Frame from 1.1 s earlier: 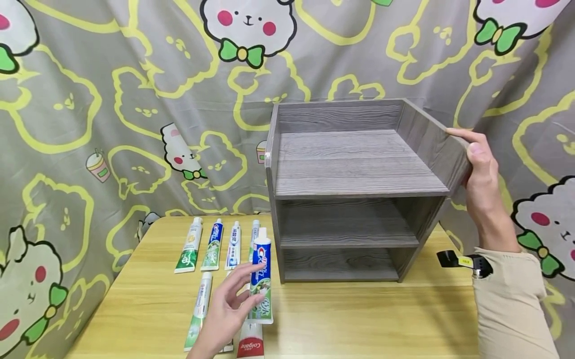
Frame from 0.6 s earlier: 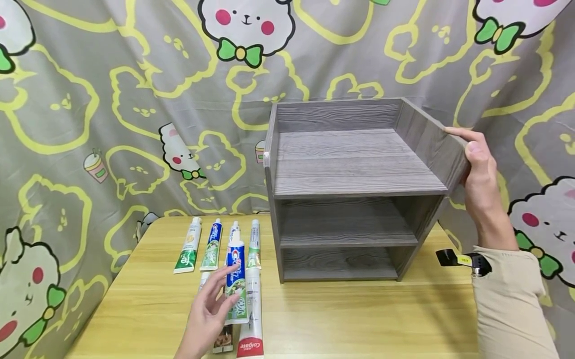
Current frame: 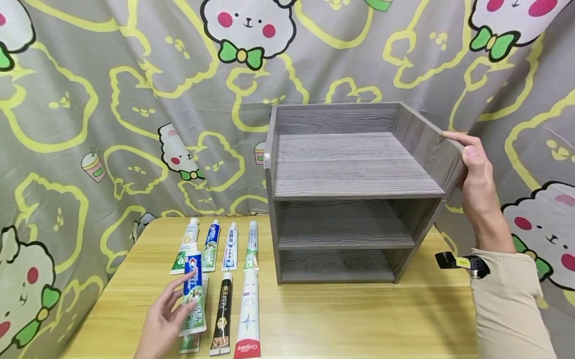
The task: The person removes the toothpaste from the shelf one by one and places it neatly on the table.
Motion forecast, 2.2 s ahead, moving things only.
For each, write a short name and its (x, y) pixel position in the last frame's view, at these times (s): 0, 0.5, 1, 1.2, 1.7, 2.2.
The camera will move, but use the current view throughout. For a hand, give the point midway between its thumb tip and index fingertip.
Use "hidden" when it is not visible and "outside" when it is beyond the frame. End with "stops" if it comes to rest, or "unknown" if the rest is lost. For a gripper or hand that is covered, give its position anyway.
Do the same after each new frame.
blue and green Crest toothpaste tube: (193, 291) (175, 298) (169, 309) stops
left hand: (194, 288) (176, 294) (169, 304) (169, 306) (168, 310) (166, 310)

